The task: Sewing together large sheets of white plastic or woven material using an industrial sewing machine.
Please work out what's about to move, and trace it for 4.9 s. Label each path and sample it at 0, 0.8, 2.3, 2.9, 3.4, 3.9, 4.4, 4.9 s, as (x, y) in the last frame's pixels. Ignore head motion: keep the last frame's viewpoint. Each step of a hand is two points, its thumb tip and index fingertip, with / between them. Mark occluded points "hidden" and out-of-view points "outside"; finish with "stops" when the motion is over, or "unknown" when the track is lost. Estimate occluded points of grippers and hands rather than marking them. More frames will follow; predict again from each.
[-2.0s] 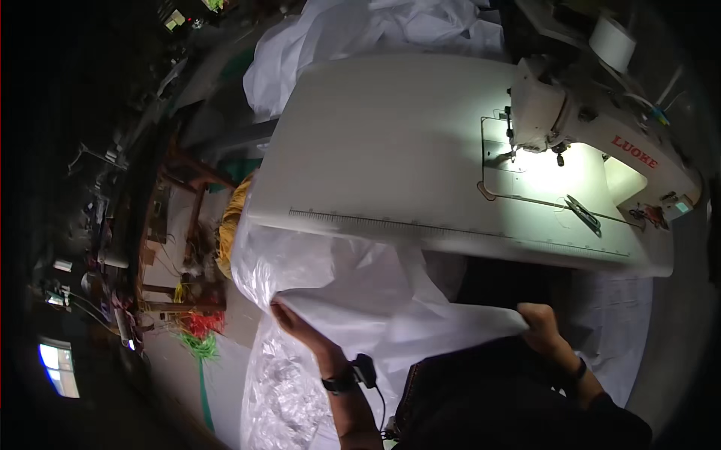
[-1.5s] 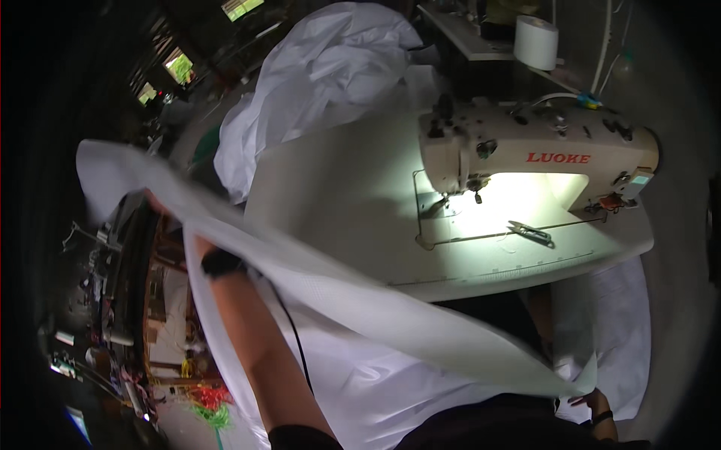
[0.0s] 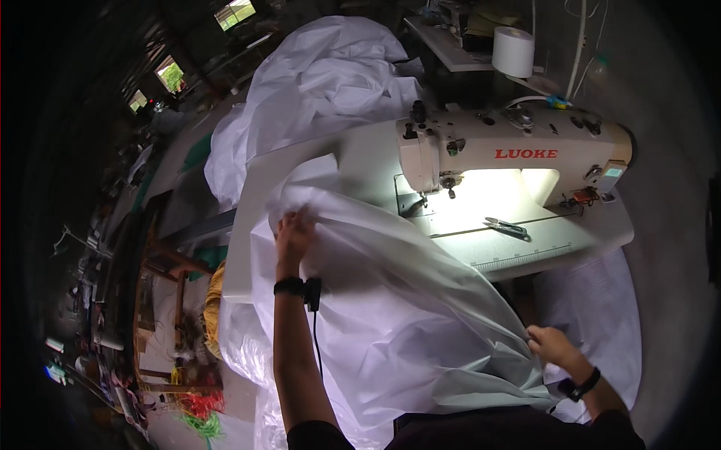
white woven sheet: (389, 315) (358, 321) (367, 300) stops
clear plastic sheet: (273, 416) (273, 416) (278, 406) (342, 363) (324, 332) (314, 356) (313, 346) (282, 340)
left hand: (316, 228)/(302, 206) (339, 250)/(332, 246) (291, 305)/(278, 302) (275, 371)/(282, 358) (311, 358)/(308, 337) (247, 320)/(201, 300) (280, 336)/(277, 333) (245, 329)/(208, 320)
right hand: (529, 341)/(529, 335) (309, 244)/(302, 229) (293, 217)/(288, 250) (437, 410)/(434, 400) (368, 282)/(363, 271) (416, 284)/(417, 279) (358, 285)/(350, 256) (296, 276)/(301, 270)

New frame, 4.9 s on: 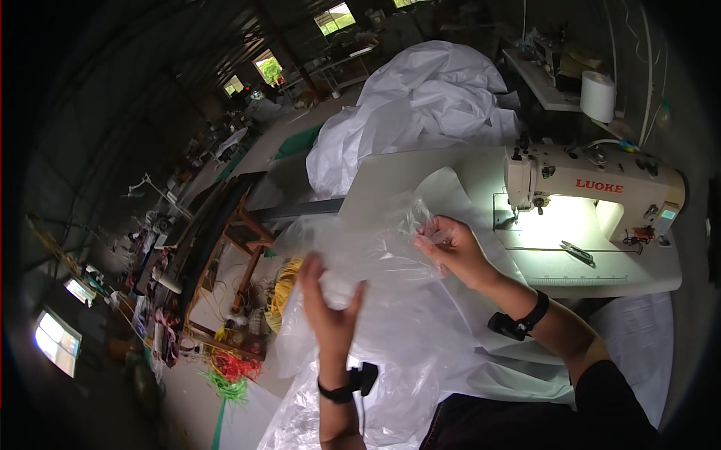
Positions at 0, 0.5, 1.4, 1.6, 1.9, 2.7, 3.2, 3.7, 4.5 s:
white woven sheet: (462, 321) (462, 321) (462, 321) (462, 321) (462, 321) (462, 321) (482, 299) (480, 323) (453, 324)
clear plastic sheet: (377, 304) (401, 282) (373, 312) (397, 317) (405, 323) (447, 317) (457, 331) (469, 353) (474, 315)
left hand: (353, 283)/(325, 264) (418, 268)/(415, 259) (203, 249)/(205, 242) (245, 229)/(245, 222) (253, 200)/(252, 177) (407, 216)/(408, 203) (443, 254)/(441, 232) (447, 248)/(454, 231) (443, 216)/(442, 218)
right hand: (417, 244)/(421, 241) (472, 230)/(473, 231) (552, 305)/(553, 304) (605, 388)/(605, 383) (538, 347)/(544, 279) (544, 308)/(554, 290) (502, 382)/(504, 379) (499, 316)/(510, 295) (488, 344)/(501, 321)

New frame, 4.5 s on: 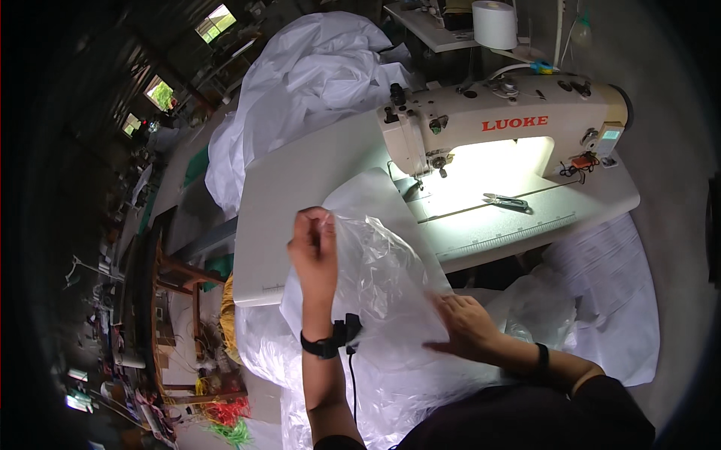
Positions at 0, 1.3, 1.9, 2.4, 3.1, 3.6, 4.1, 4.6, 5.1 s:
white woven sheet: (383, 326) (399, 317) (406, 319) (407, 319) (407, 324) (415, 316) stops
clear plastic sheet: (389, 332) (399, 323) (420, 320) (420, 325) (418, 322) (420, 322) (421, 314) (428, 315) (427, 318)
left hand: (323, 219)/(322, 221) (393, 236)/(380, 208) (408, 240)/(395, 213) (418, 220)/(417, 205) (429, 241)/(423, 217) (431, 250)/(428, 214) (431, 234)/(425, 204) (429, 222)/(421, 194) (429, 231)/(420, 204)
right hand: (430, 336)/(436, 306) (472, 337)/(472, 333) (452, 293)/(456, 293) (460, 284)/(459, 268) (445, 297)/(439, 274) (419, 202)/(422, 197) (434, 205)/(432, 202) (434, 203)/(426, 194) (445, 258)/(439, 236)

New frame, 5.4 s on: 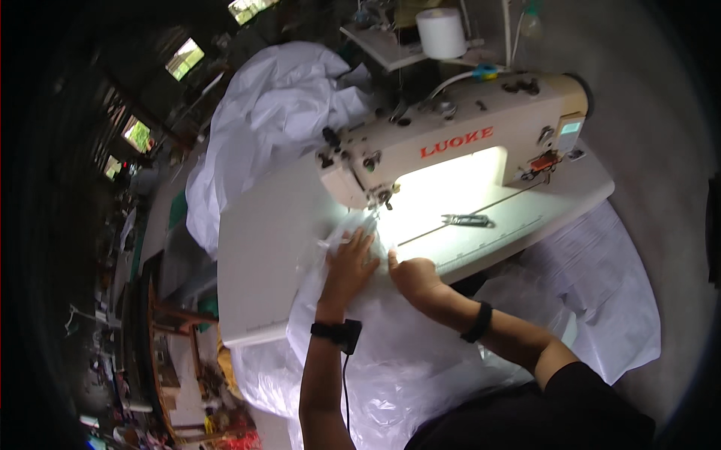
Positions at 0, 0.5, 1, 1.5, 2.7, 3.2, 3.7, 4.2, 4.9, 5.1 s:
white woven sheet: (389, 337) (380, 318) (374, 327) (366, 340) (346, 320) (332, 317) (335, 300) (339, 325) (349, 336) (334, 331)
clear plastic sheet: (394, 349) (385, 325) (380, 328) (371, 345) (346, 325) (338, 324) (334, 307) (339, 319) (349, 331) (346, 336)
left hand: (378, 263)/(369, 236) (344, 262)/(335, 241) (341, 367)/(299, 355) (241, 381)/(231, 371) (362, 376)/(349, 370) (309, 371)/(298, 367) (270, 322)/(262, 323) (276, 341)/(264, 336) (317, 362)/(305, 352) (394, 351)/(374, 333)
right hand: (402, 269)/(392, 249) (387, 258)/(379, 240) (440, 333)/(441, 299) (473, 341)/(468, 336) (454, 346)/(449, 316) (433, 346)/(419, 318) (398, 285)/(395, 261) (430, 340)/(430, 335) (462, 346)/(464, 326) (446, 363)/(444, 356)

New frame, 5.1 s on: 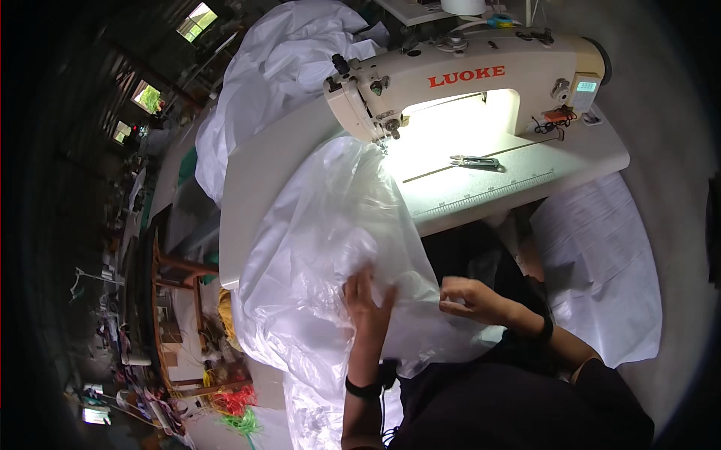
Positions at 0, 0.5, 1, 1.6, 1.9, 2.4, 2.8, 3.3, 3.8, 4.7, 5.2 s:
white woven sheet: (332, 270) (345, 271) (342, 264) (335, 253) (341, 254) (336, 253) (347, 248) (340, 245) (339, 236) (345, 234) (345, 244)
clear plastic sheet: (344, 276) (356, 278) (354, 265) (330, 247) (326, 229) (324, 254) (341, 254) (337, 251) (335, 250) (337, 249) (330, 245)
thread snips: (477, 163) (477, 163) (477, 163) (477, 163) (477, 163) (477, 163) (477, 163) (477, 156) (406, 164) (398, 160) (470, 156)
left hand: (392, 293)/(373, 270) (460, 339)/(461, 333) (336, 320)/(341, 315) (249, 245)/(240, 240) (260, 234)/(244, 221) (283, 307)/(260, 297) (288, 226)/(268, 215) (338, 178)/(333, 164) (338, 178)/(336, 173) (304, 180)/(297, 174) (397, 301)/(366, 271)
right hand: (446, 313)/(445, 306) (452, 288)/(454, 262) (453, 299)/(441, 265) (406, 227)/(401, 203) (405, 218)/(407, 188) (474, 297)/(467, 293) (483, 296)/(489, 289) (495, 160)/(494, 149) (412, 170)/(418, 164) (408, 170)/(417, 162) (467, 271)/(470, 254)

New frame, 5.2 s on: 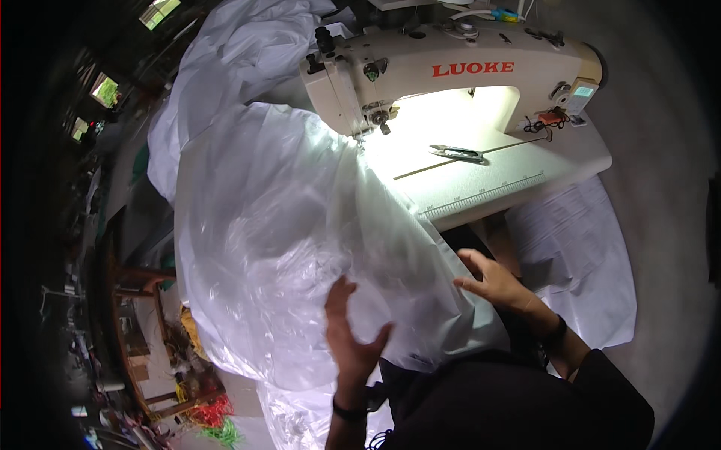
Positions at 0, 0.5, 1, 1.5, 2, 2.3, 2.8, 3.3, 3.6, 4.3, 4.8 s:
white woven sheet: (315, 247) (315, 247) (300, 247) (288, 252) (262, 231) (265, 226) (280, 236) (282, 234) (272, 223) (251, 203) (249, 199)
clear plastic sheet: (304, 259) (323, 276) (316, 262) (299, 268) (264, 232) (271, 227) (291, 247) (298, 243) (294, 230) (270, 205) (273, 195)
left hand: (385, 317)/(348, 287) (435, 318)/(436, 316) (360, 347)/(373, 350) (221, 382)/(214, 369) (199, 292)/(184, 281) (222, 319)/(225, 306) (389, 307)/(392, 299) (383, 322)/(391, 315) (226, 287)/(225, 280) (253, 274)/(253, 265) (299, 208)/(294, 185)
right hand: (456, 279)/(456, 259) (479, 271)/(489, 246) (466, 264)/(478, 238) (436, 279)/(427, 251) (387, 215)/(381, 194) (395, 248)/(396, 222) (432, 261)/(429, 260) (430, 259)/(427, 234) (407, 273)/(397, 243) (383, 196)/(376, 180) (377, 186)/(377, 177)

